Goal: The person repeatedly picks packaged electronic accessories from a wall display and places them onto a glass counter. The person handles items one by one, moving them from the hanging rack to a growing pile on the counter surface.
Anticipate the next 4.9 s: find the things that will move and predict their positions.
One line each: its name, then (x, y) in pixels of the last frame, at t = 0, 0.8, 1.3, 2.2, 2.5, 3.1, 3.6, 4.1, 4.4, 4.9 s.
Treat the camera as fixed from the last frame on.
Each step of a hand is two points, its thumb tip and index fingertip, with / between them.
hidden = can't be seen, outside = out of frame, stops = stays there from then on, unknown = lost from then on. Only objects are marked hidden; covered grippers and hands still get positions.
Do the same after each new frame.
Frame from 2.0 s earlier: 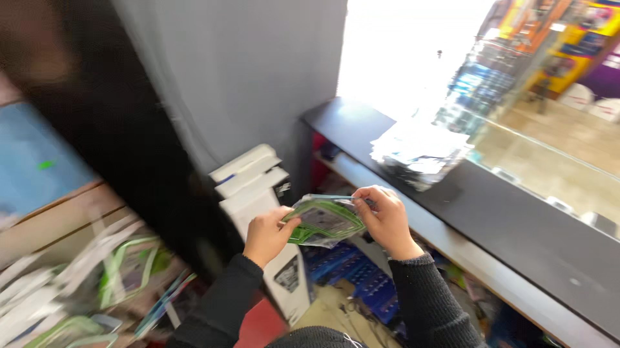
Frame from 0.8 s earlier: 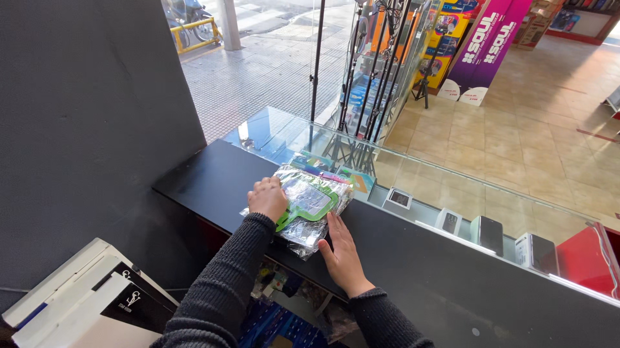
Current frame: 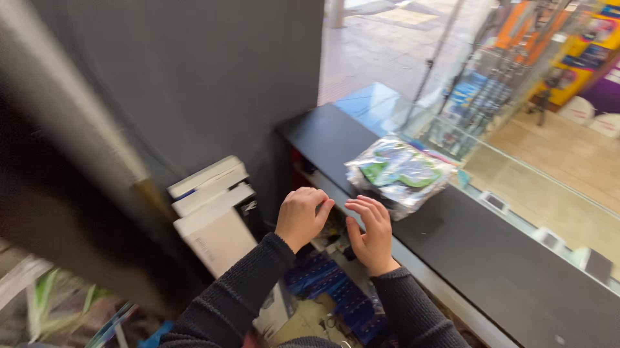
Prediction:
green phone armband in clear bag: (56, 296) (58, 286) (65, 284) (97, 316) (205, 279) (356, 180) (400, 170) (402, 171) (392, 165) (392, 165)
left hand: (330, 204)/(326, 206) (4, 311)/outside (23, 291)/(20, 299) (35, 341)/(38, 327) (154, 295)/(154, 279) (335, 173)/(333, 176) (392, 143)/(384, 140) (389, 155)/(383, 147) (366, 185)/(368, 189) (196, 250)/(202, 249)
right hand: (347, 217)/(346, 204) outside/(10, 345) outside/(22, 333) (82, 305)/(83, 301) (203, 243)/(200, 243) (426, 213)/(441, 200) (417, 218)/(431, 195) (411, 219)/(423, 194) (398, 224)/(399, 213) (228, 267)/(222, 262)

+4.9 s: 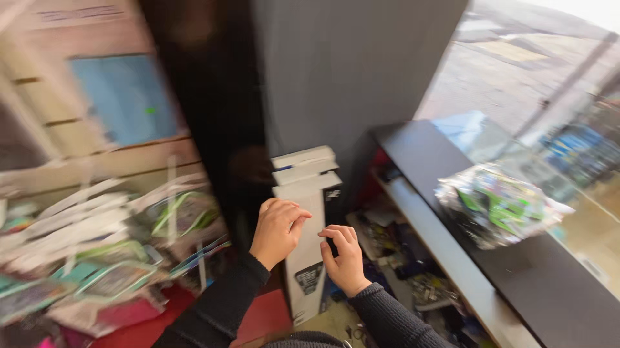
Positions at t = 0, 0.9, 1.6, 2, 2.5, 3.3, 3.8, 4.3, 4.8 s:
green phone armband in clear bag: (186, 216) (186, 207) (160, 266) (171, 268) (283, 236) (515, 196) (506, 201) (500, 196) (500, 196)
left hand: (305, 218)/(310, 218) (156, 202)/(159, 185) (145, 234)/(145, 243) (149, 252)/(151, 256) (265, 240)/(262, 227) (501, 161)/(503, 158) (505, 168)/(501, 160) (477, 166)/(478, 159) (384, 212)/(392, 215)
right hand: (326, 241)/(321, 235) (177, 264)/(164, 245) (178, 249)/(167, 226) (185, 248)/(182, 245) (305, 213)/(298, 210) (540, 236)/(552, 222) (516, 244)/(532, 231) (526, 250)/(537, 236) (411, 228)/(407, 219)

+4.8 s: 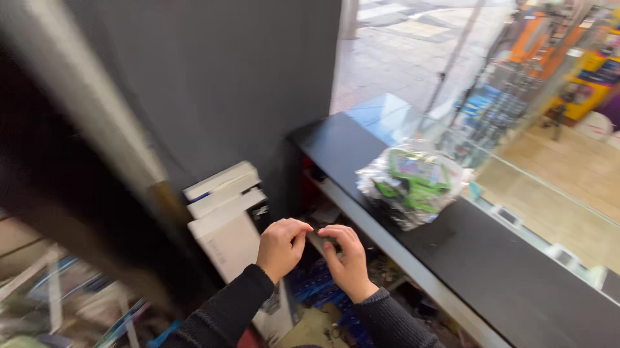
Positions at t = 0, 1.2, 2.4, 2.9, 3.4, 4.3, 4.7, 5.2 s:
light blue phone armband in clear bag: hidden (68, 273) (135, 308) (314, 239) (425, 182) (417, 157) (415, 155) (408, 155)
left hand: (301, 228)/(310, 229) (49, 321)/(63, 308) (71, 322)/(73, 315) (277, 231)/(274, 208) (401, 163)/(402, 151) (436, 181)/(428, 159) (436, 181)/(427, 159) (355, 213)/(357, 203)
right hand: (329, 240)/(323, 232) (66, 257)/(65, 232) (140, 280)/(137, 276) (349, 219)/(349, 216) (491, 213)/(498, 189) (435, 209)/(444, 186) (439, 207)/(446, 185) (409, 211)/(410, 198)

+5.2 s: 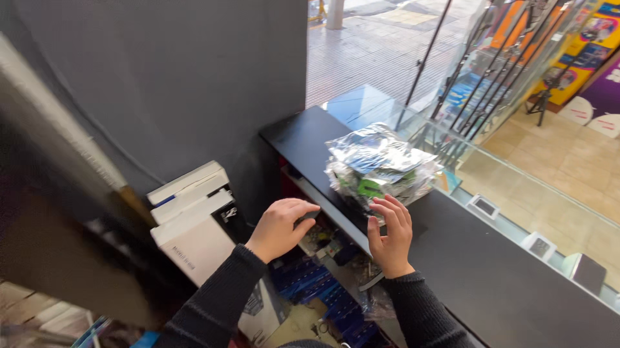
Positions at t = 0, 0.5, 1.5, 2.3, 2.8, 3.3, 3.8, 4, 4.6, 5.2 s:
teal phone armband in clear bag: outside outside outside outside (292, 302) (454, 272) (481, 255) stops
left hand: (315, 219)/(318, 208) (78, 316)/(87, 310) outside outside (249, 296)/(254, 289) (427, 271)/(422, 243) (451, 295)/(450, 263) (433, 291)/(435, 264) (259, 293)/(263, 288) outside
right hand: (371, 215)/(371, 202) (143, 308)/(134, 315) outside (116, 305)/(114, 303) (354, 294)/(383, 287) (468, 309)/(494, 295) (458, 292)/(474, 278) (454, 288)/(471, 278) (277, 291)/(274, 287) outside

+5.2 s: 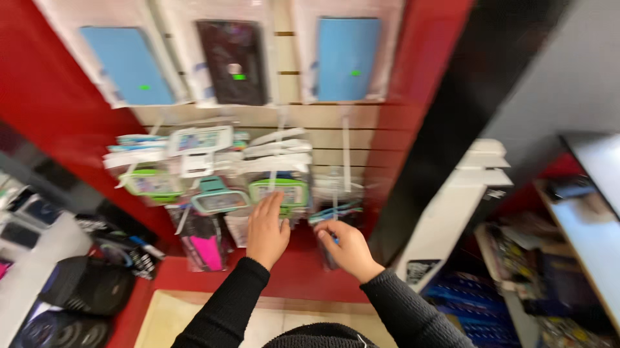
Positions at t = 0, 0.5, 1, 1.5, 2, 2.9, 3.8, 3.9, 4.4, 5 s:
green phone armband in clear bag: (279, 193) (278, 194) (277, 197) (276, 220) (373, 218) outside outside stops
left hand: (284, 218)/(285, 197) (270, 220)/(274, 190) (271, 217)/(275, 189) (245, 199)/(225, 182) (341, 213)/(344, 208) outside outside outside (584, 307)/(598, 308) (316, 204)/(324, 200)
right hand: (321, 232)/(316, 231) (292, 189)/(306, 173) (296, 189)/(299, 190) (305, 199)/(303, 200) (435, 209)/(436, 213) outside outside outside outside (366, 220)/(359, 216)

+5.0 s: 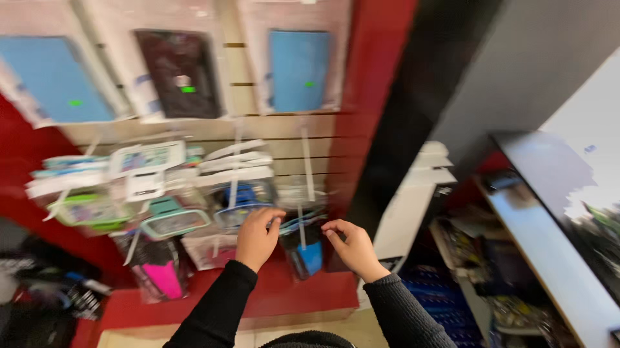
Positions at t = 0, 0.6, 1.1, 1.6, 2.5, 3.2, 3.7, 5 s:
dark blue phone armband in clear bag: (242, 206) (241, 208) (247, 217) (306, 230) outside outside outside hidden
left hand: (279, 220)/(287, 215) (223, 232)/(232, 203) (218, 229)/(187, 194) (272, 217)/(245, 177) (585, 316)/(594, 314) outside outside (262, 210)/(272, 206)
right hand: (330, 231)/(323, 228) (264, 195)/(271, 183) (264, 205)/(263, 205) (356, 203)/(356, 201) outside outside outside (330, 222)/(321, 223)

